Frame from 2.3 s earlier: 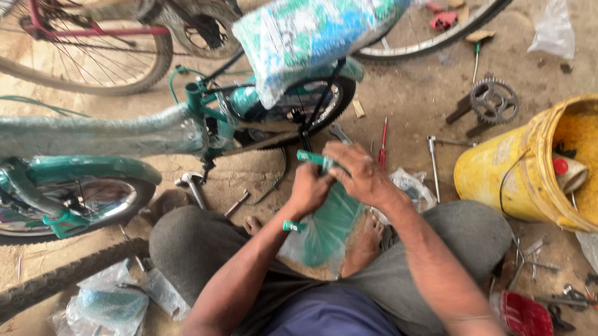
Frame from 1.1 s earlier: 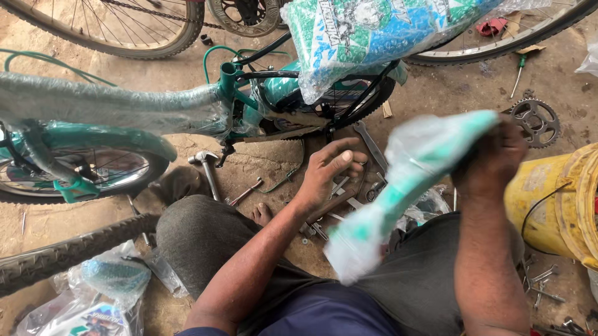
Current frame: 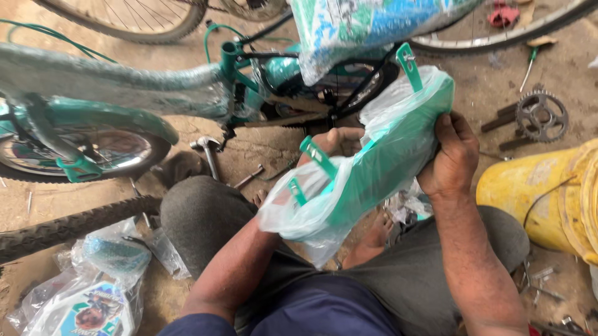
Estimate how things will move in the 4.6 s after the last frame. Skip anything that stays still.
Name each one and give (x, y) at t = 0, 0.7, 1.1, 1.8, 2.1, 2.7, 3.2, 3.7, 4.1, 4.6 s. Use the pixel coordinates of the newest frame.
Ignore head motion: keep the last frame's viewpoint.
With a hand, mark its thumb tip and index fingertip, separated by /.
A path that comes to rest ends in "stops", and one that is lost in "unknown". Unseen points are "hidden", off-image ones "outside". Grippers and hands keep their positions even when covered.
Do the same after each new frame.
teal plastic wheel guard with brackets: (369, 168) (394, 145) (378, 171) (384, 123) (395, 150) (359, 184) (333, 188) (338, 180) (343, 170) (347, 199)
translucent plastic bag: (360, 173) (384, 146) (369, 170) (393, 126) (384, 136) (353, 168) (343, 190) (333, 190) (338, 188) (370, 199)
left hand: (332, 126)/(369, 131) (337, 126)/(337, 115) (354, 139)/(350, 121) (338, 111)/(338, 107) (334, 125)/(327, 102) (357, 166)/(361, 142) (357, 164)/(358, 163) (346, 142)/(347, 141) (345, 144)/(342, 140) (366, 175)/(361, 172)
right hand: (447, 116)/(437, 106) (455, 128)/(446, 114) (429, 146)/(425, 143) (472, 132)/(461, 124) (439, 148)/(433, 145) (378, 166)/(374, 162) (382, 168)/(370, 159) (345, 176)/(354, 151) (346, 162)/(354, 149) (413, 138)/(411, 140)

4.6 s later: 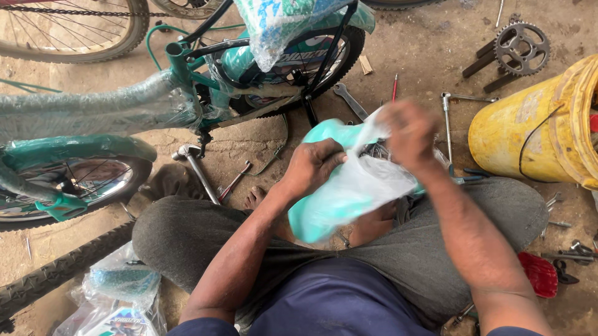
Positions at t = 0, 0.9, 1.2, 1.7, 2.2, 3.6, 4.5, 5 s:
teal plastic wheel guard with brackets: (332, 187) (305, 163) (300, 167) (270, 144) (319, 156) (326, 187) (333, 173) (307, 151)
translucent plastic bag: (355, 182) (302, 147) (302, 158) (284, 146) (324, 146) (302, 159) (345, 121) (366, 135)
left hand: (345, 159)/(340, 156) (318, 120)/(318, 130) (313, 117)/(311, 127) (262, 100)/(270, 109) (301, 116)/(306, 124) (314, 123)/(323, 127) (323, 124)/(310, 112) (359, 170)/(360, 153)
right hand: (385, 111)/(384, 113) (338, 173)/(335, 153) (330, 181)/(326, 174) (317, 190)/(318, 185) (323, 164)/(321, 156) (327, 161)/(321, 140) (364, 125)/(351, 123) (375, 136)/(359, 125)

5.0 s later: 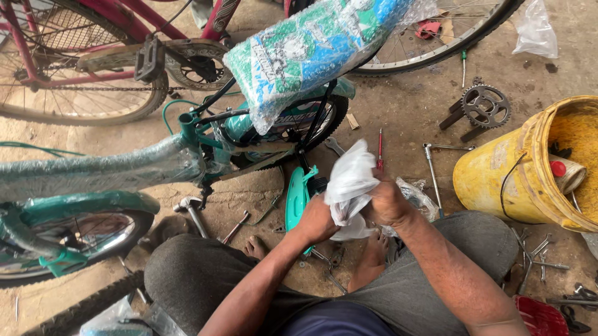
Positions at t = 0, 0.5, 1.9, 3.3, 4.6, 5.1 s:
teal plastic wheel guard with brackets: (299, 198) (333, 235) (400, 177) (361, 145) (347, 216) (344, 193)
teal plastic wheel guard with brackets: hidden hidden (415, 193) (386, 216) stops
translucent plastic bag: (351, 182) (300, 148) (347, 193) (319, 194) (313, 222) (313, 222)
left hand: (348, 214)/(348, 198) (297, 179)/(304, 175) (321, 225)/(313, 212) (318, 219)/(309, 205) (331, 202)/(331, 181) (314, 180)/(309, 179)
right hand: (359, 183)/(345, 174) (327, 222)/(326, 189) (409, 164)/(408, 159) (367, 177)/(364, 169) (340, 184)/(339, 181) (395, 156)/(397, 169)

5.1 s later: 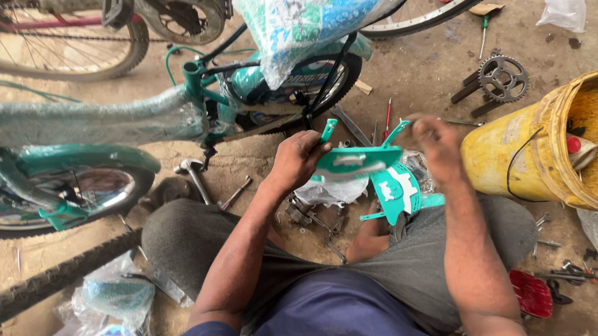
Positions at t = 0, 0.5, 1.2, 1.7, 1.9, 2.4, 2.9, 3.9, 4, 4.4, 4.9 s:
teal plastic wheel guard with brackets: (358, 161) (342, 220) (343, 225) (344, 223) (341, 222) (333, 205) (328, 204) (321, 203) (321, 200) (301, 182) (312, 178)
left hand: (327, 146)/(322, 146) (325, 140)/(324, 124) (340, 154)/(339, 144) (347, 156)/(345, 148) (341, 150)/(338, 146) (345, 158)/(343, 151) (344, 166)/(342, 161) (336, 159)/(333, 157) (334, 157)/(329, 157) (335, 162)/(335, 158) (337, 160)/(337, 150)
right hand: (415, 124)/(415, 139) (417, 134)/(377, 147) (348, 144)/(341, 153) (351, 143)/(341, 144) (351, 150)/(338, 148) (355, 150)/(347, 145) (354, 151)/(346, 148) (352, 150)/(341, 154) (348, 153)/(342, 154) (342, 155)/(337, 154) (343, 156)/(340, 151)

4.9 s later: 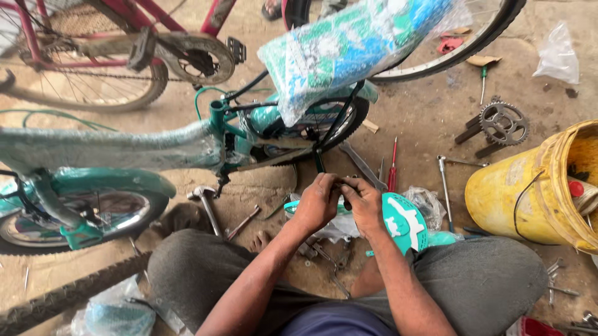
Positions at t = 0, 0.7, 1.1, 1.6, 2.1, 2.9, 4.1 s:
teal plastic wheel guard with brackets: (313, 208) (338, 225) (337, 229) (334, 182) (343, 183) (347, 187) (335, 209)
left hand: (338, 192)/(338, 182) (337, 203)/(341, 178) (338, 201)/(341, 176) (310, 165)/(307, 169) (313, 163)/(314, 167) (321, 167)/(315, 172) (315, 171)/(307, 162)
right hand: (344, 188)/(341, 183) (346, 181)/(349, 173) (343, 186)/(346, 177) (363, 183)/(370, 179) (315, 188)/(317, 179) (318, 189)/(325, 188) (368, 192)/(371, 195)

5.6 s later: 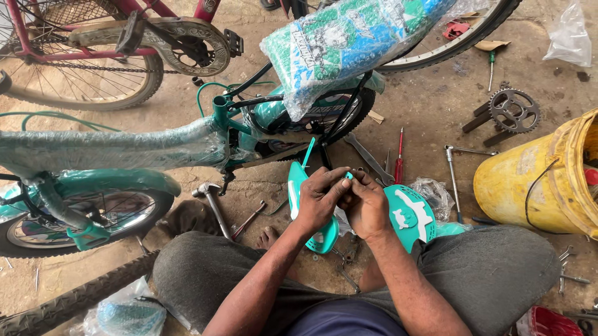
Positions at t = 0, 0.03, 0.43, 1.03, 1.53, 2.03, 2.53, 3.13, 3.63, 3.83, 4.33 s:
teal plastic wheel guard with brackets: (308, 210) (309, 210) (315, 210) (317, 217) (315, 215) (313, 217) (314, 216) (306, 210) (308, 199) (318, 196) (340, 211)
left hand: (349, 183)/(348, 170) (349, 183)/(349, 170) (351, 187)/(351, 175) (355, 188)/(354, 176) (354, 188)/(354, 175) (354, 191)/(353, 180) (353, 192)/(352, 179) (353, 191)/(353, 180) (350, 185)/(348, 180) (349, 186)/(347, 180) (361, 201)/(358, 197)
right hand: (358, 178)/(350, 175) (360, 177)/(351, 175) (364, 181)/(351, 177) (366, 177)/(354, 177) (365, 180)/(353, 176) (364, 185)/(354, 177) (363, 188)/(353, 177) (365, 183)/(353, 181) (365, 175)/(357, 182) (380, 168)/(368, 176) (383, 163)/(371, 172)

